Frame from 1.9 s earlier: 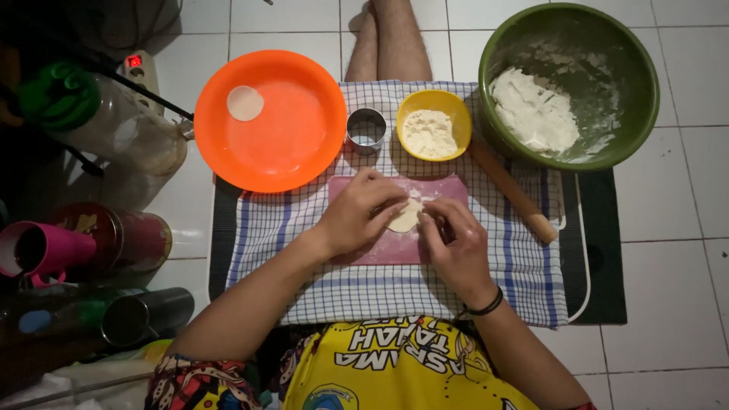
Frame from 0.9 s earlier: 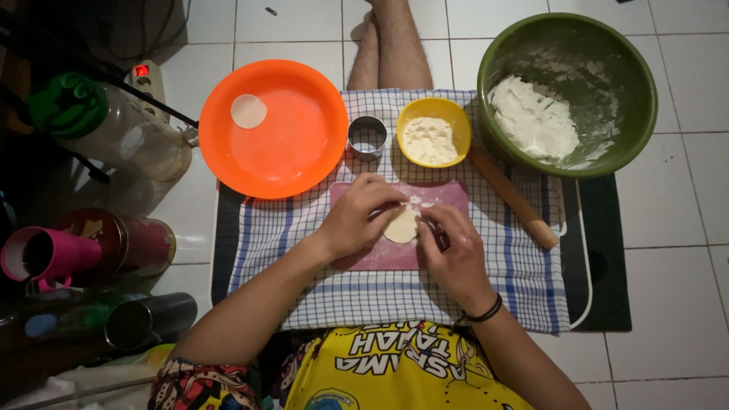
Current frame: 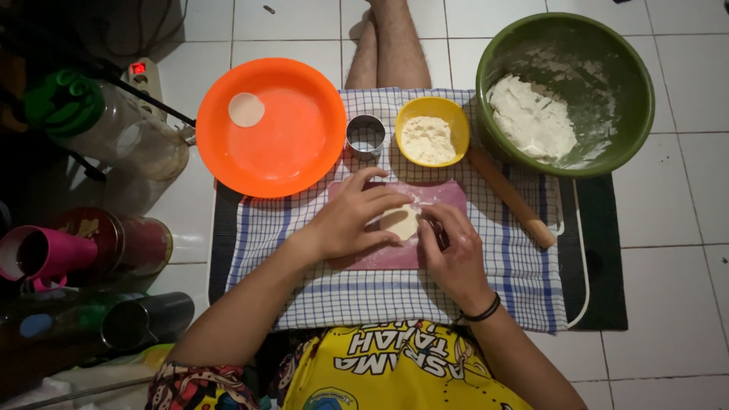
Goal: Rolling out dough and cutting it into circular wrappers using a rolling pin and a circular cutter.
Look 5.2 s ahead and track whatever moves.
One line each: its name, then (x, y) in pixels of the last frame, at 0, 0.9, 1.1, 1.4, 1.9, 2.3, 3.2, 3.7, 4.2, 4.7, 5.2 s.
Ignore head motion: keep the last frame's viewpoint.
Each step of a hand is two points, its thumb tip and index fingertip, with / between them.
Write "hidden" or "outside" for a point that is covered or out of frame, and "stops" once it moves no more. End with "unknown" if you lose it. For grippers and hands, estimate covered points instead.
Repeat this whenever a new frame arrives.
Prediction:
left hand: (400, 240)/(409, 202) (396, 244)/(409, 192) (402, 246)/(415, 197) (405, 243)/(414, 199) (404, 238)/(407, 211) (408, 239)/(413, 220) (407, 236)/(413, 224) (408, 235)/(412, 221) (408, 234)/(413, 217) (384, 191)/(391, 179) (382, 190)/(387, 184)
right hand: (419, 223)/(419, 209) (424, 222)/(422, 207) (423, 225)/(421, 208) (421, 229)/(418, 210) (420, 241)/(408, 224) (420, 175)/(418, 147) (416, 152)/(420, 151) (417, 134)/(417, 137) (425, 128)/(423, 128) (417, 198)/(417, 192) (417, 218)/(417, 214)

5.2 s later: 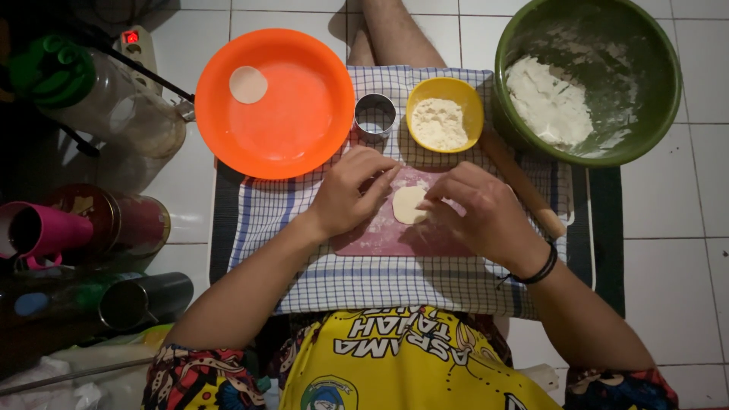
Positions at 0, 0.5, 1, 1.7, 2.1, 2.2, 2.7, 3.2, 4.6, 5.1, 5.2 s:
small flattened dough piece: (411, 205) (406, 204) (409, 204) (410, 203) (411, 200) (411, 199) (437, 204) (411, 209) stops
left hand: (394, 173)/(399, 167) (397, 183)/(402, 173) (397, 184)/(403, 175) (395, 184)/(402, 176) (395, 180)/(401, 173) (396, 180)/(402, 174) (394, 182)/(401, 171) (395, 182)/(400, 173) (404, 214)/(406, 182) (404, 239)/(409, 194) (404, 238)/(411, 195)
right hand: (429, 203)/(429, 199) (400, 245)/(395, 201) (401, 267)/(407, 203) (396, 273)/(411, 208) (384, 278)/(398, 214) (382, 270)/(385, 206) (385, 264)/(399, 210) (381, 266)/(399, 206) (509, 201)/(519, 185) (523, 205)/(534, 211) (524, 209)/(535, 213)

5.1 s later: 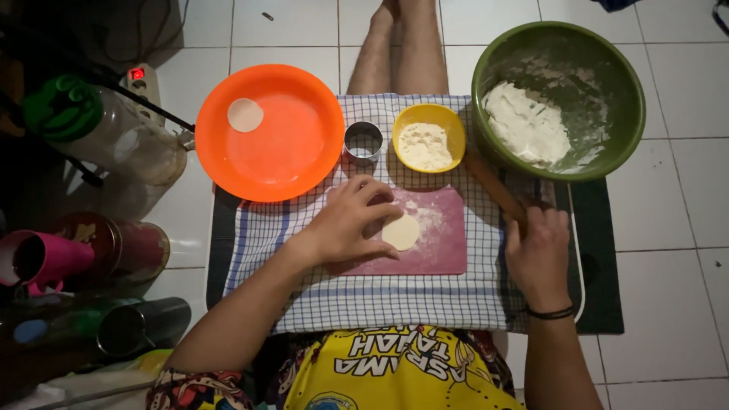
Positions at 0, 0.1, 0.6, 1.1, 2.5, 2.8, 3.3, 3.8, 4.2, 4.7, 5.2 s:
wooden rolling pin: (506, 202) (506, 203) (482, 229) (407, 242) (409, 231) (408, 210) (411, 221) (414, 236) (412, 223) (410, 201) (409, 223)
left hand: (397, 259)/(400, 214) (397, 257)/(402, 215) (405, 258)/(398, 213) (387, 279)/(385, 225) (405, 266)/(389, 213) (406, 224)/(386, 181) (402, 244)/(388, 192) (406, 276)/(391, 223) (386, 255)/(389, 217) (381, 213)/(385, 188) (378, 231)/(376, 212)
right hand: (510, 223)/(521, 228) (511, 227)/(522, 230) (497, 245)/(483, 227) (428, 259)/(414, 236) (408, 256)/(433, 203) (411, 214)/(436, 188) (413, 230)/(440, 184) (417, 256)/(437, 213) (431, 246)/(434, 216) (428, 221)/(431, 182) (427, 236)/(425, 216)

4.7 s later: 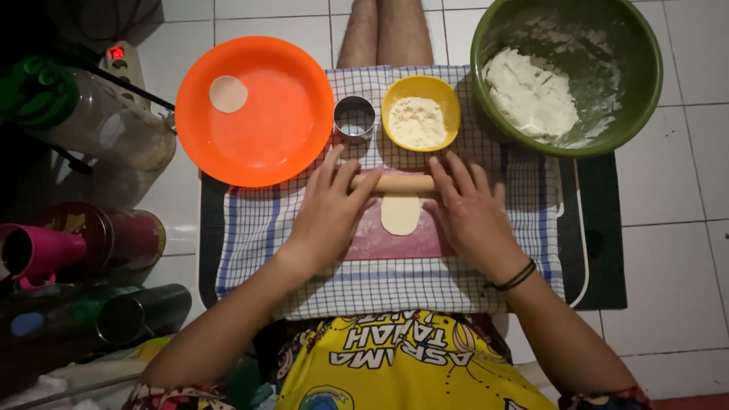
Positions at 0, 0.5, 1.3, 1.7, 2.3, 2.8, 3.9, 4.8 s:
wooden rolling pin: (406, 183) (405, 207) (409, 221) (408, 236) (408, 222) (400, 214) (452, 190) (451, 191)
left hand: (375, 196)/(380, 170) (373, 216)/(370, 195) (371, 249)/(381, 218) (379, 288)/(374, 248) (387, 271)/(378, 232) (369, 222)/(365, 177) (406, 211)/(395, 189) (387, 197)/(380, 190)
right hand: (427, 203)/(430, 162) (426, 219)/(424, 198) (412, 257)/(428, 212) (411, 292)/(431, 235) (401, 277)/(426, 214) (416, 224)/(419, 202) (451, 212)/(445, 203) (449, 214)/(446, 202)

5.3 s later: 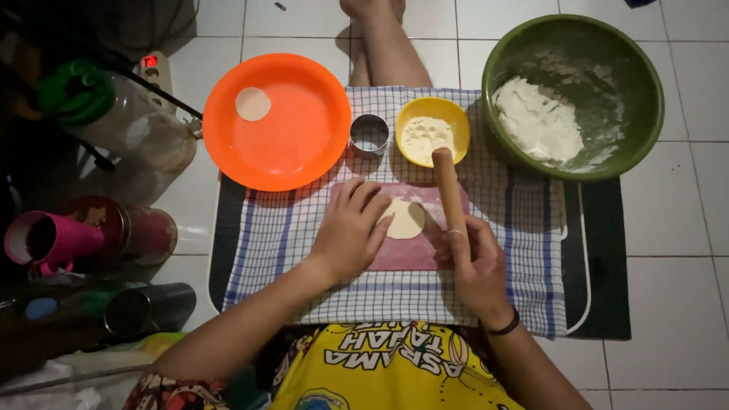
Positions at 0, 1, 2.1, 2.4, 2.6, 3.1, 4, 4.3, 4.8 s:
wooden rolling pin: (452, 207) (409, 227) (409, 230) (409, 212) (410, 215) (410, 214) (409, 220) (410, 233) (413, 241)
left hand: (391, 218)/(391, 199) (396, 233)/(402, 196) (390, 260)/(380, 219) (396, 229)/(380, 186) (400, 232)/(379, 184) (397, 230)/(378, 183) (397, 259)/(380, 207) (386, 268)/(384, 231) (379, 245)/(378, 229)
right hand: (454, 229)/(450, 221) (423, 238)/(426, 221) (428, 254)/(441, 217) (419, 235)/(442, 189) (414, 242)/(443, 191) (416, 241)/(443, 186) (415, 255)/(439, 201) (431, 259)/(438, 224) (431, 156)/(434, 157)

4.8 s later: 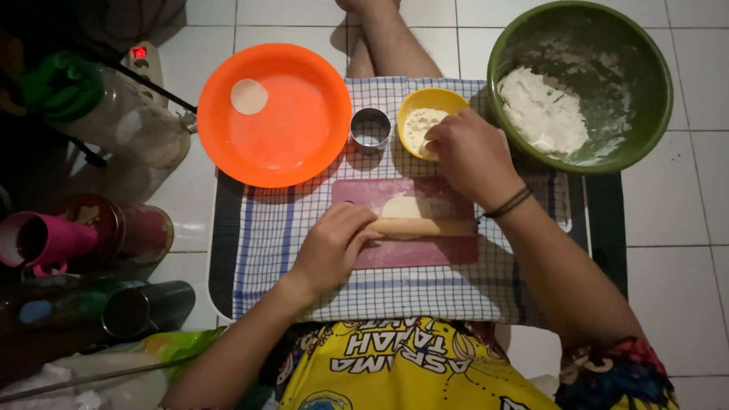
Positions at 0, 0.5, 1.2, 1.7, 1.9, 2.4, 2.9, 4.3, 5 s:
wooden rolling pin: (415, 228) (414, 229) (401, 213) (416, 209) (413, 218) (405, 235) (407, 215) (412, 225) (410, 222)
left hand: (380, 233)/(379, 216) (381, 232)/(381, 212) (370, 219)/(374, 205) (376, 228)/(375, 208) (378, 225)/(380, 211) (391, 246)/(391, 219) (371, 220)/(371, 214) (393, 276)/(377, 224) (396, 262)/(377, 210)
right hand: (431, 144)/(434, 145) (430, 130)/(431, 130) (409, 215)/(398, 210) (403, 219)/(381, 200) (410, 224)/(393, 206) (403, 252)/(418, 242) (432, 222)/(418, 204) (415, 278)/(443, 215) (415, 270)/(442, 203)

